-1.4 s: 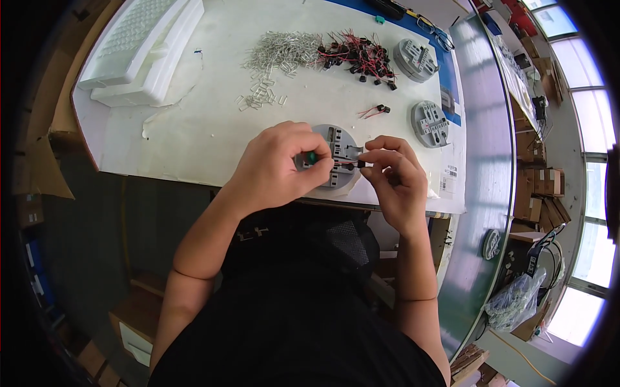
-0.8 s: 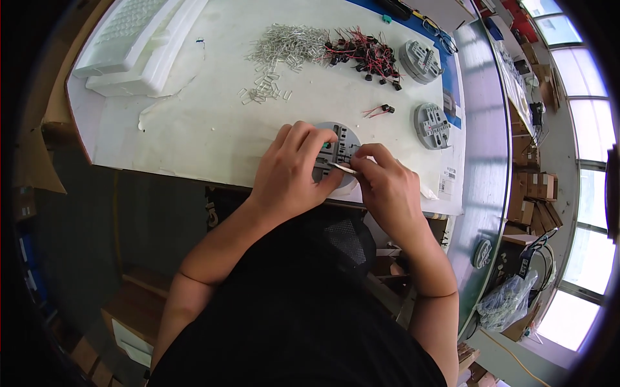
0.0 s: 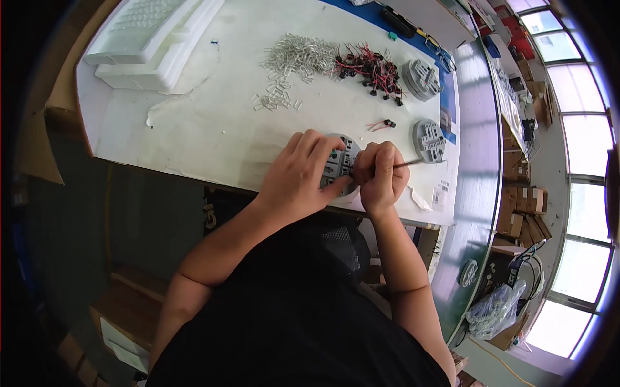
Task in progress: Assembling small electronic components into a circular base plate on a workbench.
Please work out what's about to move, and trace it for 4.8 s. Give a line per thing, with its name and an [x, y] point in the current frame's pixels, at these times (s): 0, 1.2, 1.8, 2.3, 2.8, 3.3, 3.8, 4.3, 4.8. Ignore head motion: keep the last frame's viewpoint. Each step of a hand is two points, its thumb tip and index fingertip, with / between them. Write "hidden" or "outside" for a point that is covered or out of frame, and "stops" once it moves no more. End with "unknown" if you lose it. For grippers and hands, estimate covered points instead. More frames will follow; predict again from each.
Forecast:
small flat screwdriver: [392, 166] [378, 127] [369, 132] [370, 130] [362, 130] [379, 127] [376, 123] [444, 144] [419, 135]
small green plastic block: hidden hidden hidden hidden [321, 138] [323, 138] [341, 147] [344, 141] hidden
round gray base plate: [335, 164] [340, 166] [339, 166] [338, 166] [335, 166] [334, 169] [334, 169] [340, 168] [320, 155]
left hand: [338, 175]/[337, 148] [335, 194]/[334, 133] unknown
right hand: [382, 144]/[363, 156] [355, 138]/[360, 139] [352, 139]/[358, 144] [351, 141]/[354, 144] [345, 147]/[348, 147] [361, 128]/[357, 136] [361, 125]/[355, 136] [465, 133]/[446, 149] [428, 121]/[406, 139]

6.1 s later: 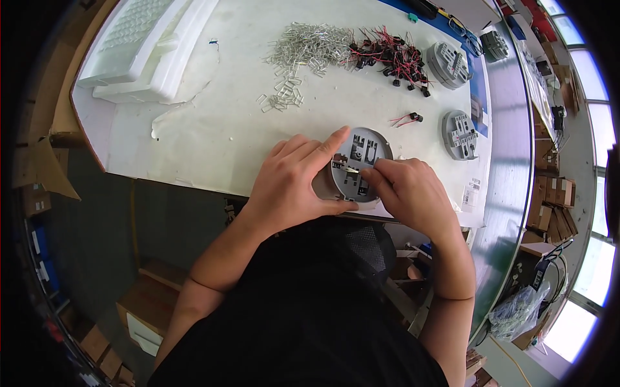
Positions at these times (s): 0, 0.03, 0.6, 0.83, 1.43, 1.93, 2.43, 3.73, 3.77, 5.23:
small flat screwdriver: [370, 175] [371, 175] [361, 168] [359, 171] [364, 170] hidden hidden [505, 101] [509, 99] [425, 186]
small green plastic block: hidden hidden hidden hidden hidden hidden [290, 153] [297, 158] [297, 158] [369, 165]
round gray base plate: [361, 164] [362, 165] [359, 160] [361, 160] [357, 160] [420, 153] [513, 194] hidden hidden hidden
round gray base plate: [460, 134] [460, 134] [460, 134] [460, 134] [460, 134] [460, 134] [460, 134] [460, 134] [460, 134] [359, 157]
black buzzer with red and black wires: [413, 115] [413, 115] [413, 115] [413, 115] [413, 115] [413, 115] [413, 115] [413, 115] [413, 115] [402, 171]
left hand: [348, 205]/[349, 126] [348, 205]/[349, 126] [350, 200]/[344, 123] [353, 202]/[343, 123] [345, 198]/[345, 123] [294, 167]/[306, 154] [292, 157]/[296, 145] [303, 160]/[304, 150] [302, 159]/[303, 149] [381, 189]/[380, 156]
right hand: [366, 173]/[383, 185] [366, 173]/[383, 185] [358, 167]/[377, 182] [360, 172]/[381, 187] [363, 176]/[383, 181] [446, 163]/[463, 148] [517, 152]/[522, 152] [493, 110]/[501, 81] [495, 105]/[505, 80] [400, 174]/[407, 159]

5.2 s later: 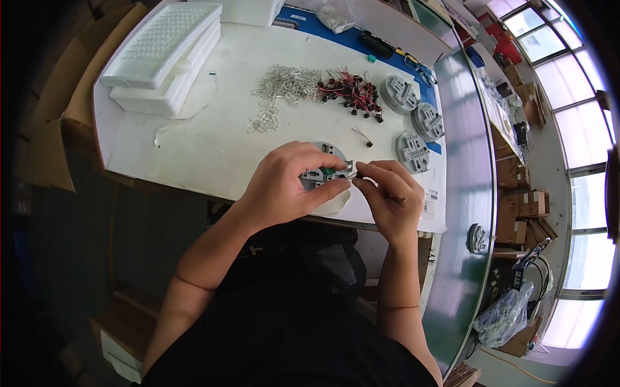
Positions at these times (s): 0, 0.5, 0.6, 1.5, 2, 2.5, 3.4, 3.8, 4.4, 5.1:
small flat screwdriver: [378, 188] [368, 227] [365, 227] [363, 188] [386, 170] [330, 91] [351, 104] [355, 131] [367, 134] [350, 137]
small green plastic block: [329, 171] [317, 207] [315, 208] hidden hidden hidden [313, 142] [314, 150] [306, 152] [301, 152]
black buzzer with red and black wires: [356, 175] [339, 213] [338, 214] [343, 181] stops
left hand: [340, 190]/[338, 164] [332, 216]/[325, 215] [329, 214]/[322, 212] [329, 180]/[326, 146] [331, 182]/[327, 145] [313, 178]/[312, 160] [324, 192]/[320, 144] [320, 200]/[317, 145] [313, 189]/[308, 146] [305, 177]/[307, 144]
right hand: [356, 180]/[360, 166] [334, 217]/[341, 202] [335, 217]/[341, 205] [355, 176]/[353, 176] [380, 150]/[359, 178] [311, 101]/[315, 102] [333, 126]/[332, 119] [339, 154]/[335, 144] [337, 143]/[341, 143] [332, 158]/[335, 158]

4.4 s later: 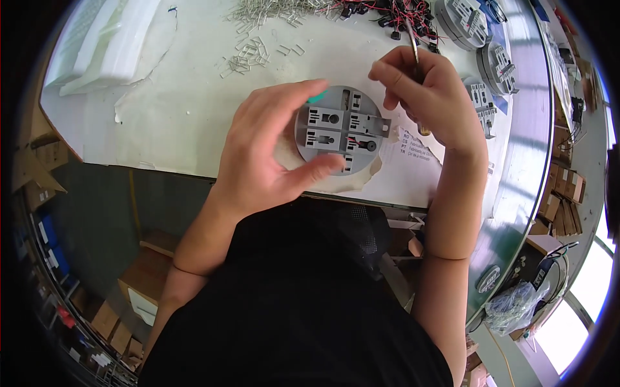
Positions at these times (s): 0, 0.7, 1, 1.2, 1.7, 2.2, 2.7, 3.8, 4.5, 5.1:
small flat screwdriver: [418, 73] [389, 73] [385, 74] [381, 75] [386, 68] [460, 77] [469, 72] [358, 134] [354, 137] [356, 132]
small green plastic block: [316, 98] [309, 96] [308, 93] [310, 94] [320, 87] [355, 104] [366, 104] hidden hidden hidden
round gray base plate: [339, 131] [339, 131] [339, 131] [339, 131] [339, 131] [339, 131] [339, 131] [353, 122] stops
left hand: [328, 152]/[317, 89] [316, 132]/[317, 84] [316, 131]/[315, 80] [317, 131]/[316, 82] [319, 98]/[325, 71] [348, 114]/[352, 96] [370, 121]/[374, 83] [335, 172]/[328, 81] stops
right hand: [368, 81]/[375, 81] [360, 102]/[366, 102] [359, 105]/[370, 104] [355, 105]/[368, 105] [358, 89]/[368, 96] [446, 35]/[438, 49] [483, 35]/[455, 38] [356, 134]/[381, 149] [350, 134]/[375, 153] [350, 133]/[371, 149]

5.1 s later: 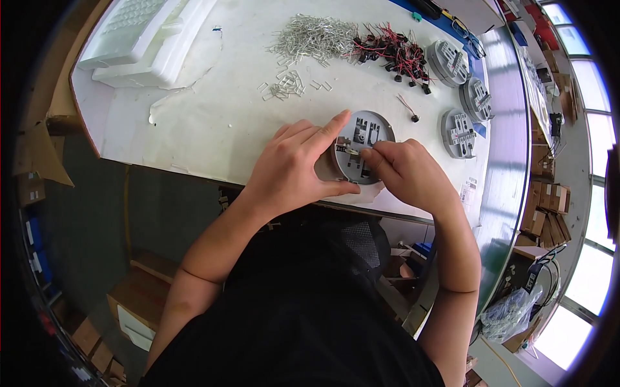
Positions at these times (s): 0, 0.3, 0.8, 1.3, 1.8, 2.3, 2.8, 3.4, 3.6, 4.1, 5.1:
small flat screwdriver: [366, 155] [365, 154] [364, 155] [357, 153] [359, 155] [357, 154] [359, 155] [359, 150] hidden hidden [390, 146]
small green plastic block: hidden hidden hidden hidden hidden hidden hidden hidden hidden [316, 137] [333, 111]
round gray base plate: [363, 147] [363, 148] [364, 149] [363, 148] [366, 149] [365, 149] [363, 149] [362, 144] [351, 136] [509, 153] hidden
round gray base plate: [458, 134] [458, 134] [458, 134] [458, 134] [458, 134] [458, 134] [458, 134] [458, 134] [458, 134] [458, 134] [358, 156]
left hand: [350, 189]/[351, 109] [350, 190]/[352, 110] [347, 190]/[348, 111] [353, 188]/[348, 111] [353, 189]/[353, 111] [351, 189]/[352, 110] [352, 190]/[350, 112] [340, 181]/[350, 111] [326, 158]/[330, 116] [311, 136]/[318, 131] [346, 180]/[347, 116]
right hand: [363, 155]/[377, 169] [361, 155]/[376, 169] [361, 154]/[375, 170] [361, 152]/[378, 167] [366, 156]/[376, 166] [359, 154]/[380, 165] [363, 156]/[384, 169] [365, 159]/[382, 165] [345, 190]/[357, 162] [524, 167]/[525, 161] [396, 152]/[408, 161]

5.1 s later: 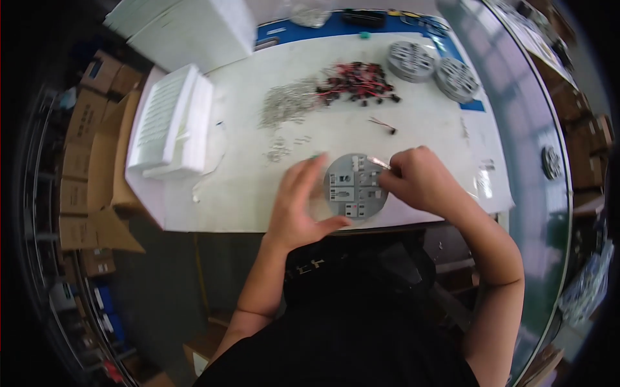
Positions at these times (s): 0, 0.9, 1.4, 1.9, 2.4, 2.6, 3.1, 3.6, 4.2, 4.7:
small flat screwdriver: [386, 166] [364, 116] [371, 128] [371, 135] [388, 191] [381, 195] [386, 219] [390, 209] [393, 202] [323, 112]
small green plastic block: [315, 158] [316, 142] [317, 152] [314, 158] [319, 154] [321, 152] [325, 149] [330, 148] [328, 147] [305, 170]
round gray base plate: [356, 186] [345, 182] [345, 182] [345, 182] [345, 182] [346, 181] [341, 186] [344, 185] [344, 183] [350, 185]
black buzzer with red and black wires: [392, 131] [335, 140] [335, 144] [335, 153] [366, 189] [367, 189] [368, 195] [370, 193] [370, 190] [369, 188]
left hand: [348, 209]/[326, 158] [330, 150]/[324, 135] [330, 154]/[326, 148] [328, 162]/[327, 160] [339, 193]/[337, 188] [346, 191]/[341, 180] [354, 185]/[332, 149] [357, 189]/[335, 150] [359, 190]/[334, 149] [334, 194]/[312, 167]
right hand: [391, 170]/[410, 173] [337, 137]/[335, 133] [341, 151]/[332, 140] [345, 161]/[336, 148] [378, 196]/[375, 187] [379, 194]/[376, 185] [376, 202]/[368, 193] [382, 201]/[375, 195] [380, 175]/[375, 202] [321, 133]/[329, 129]

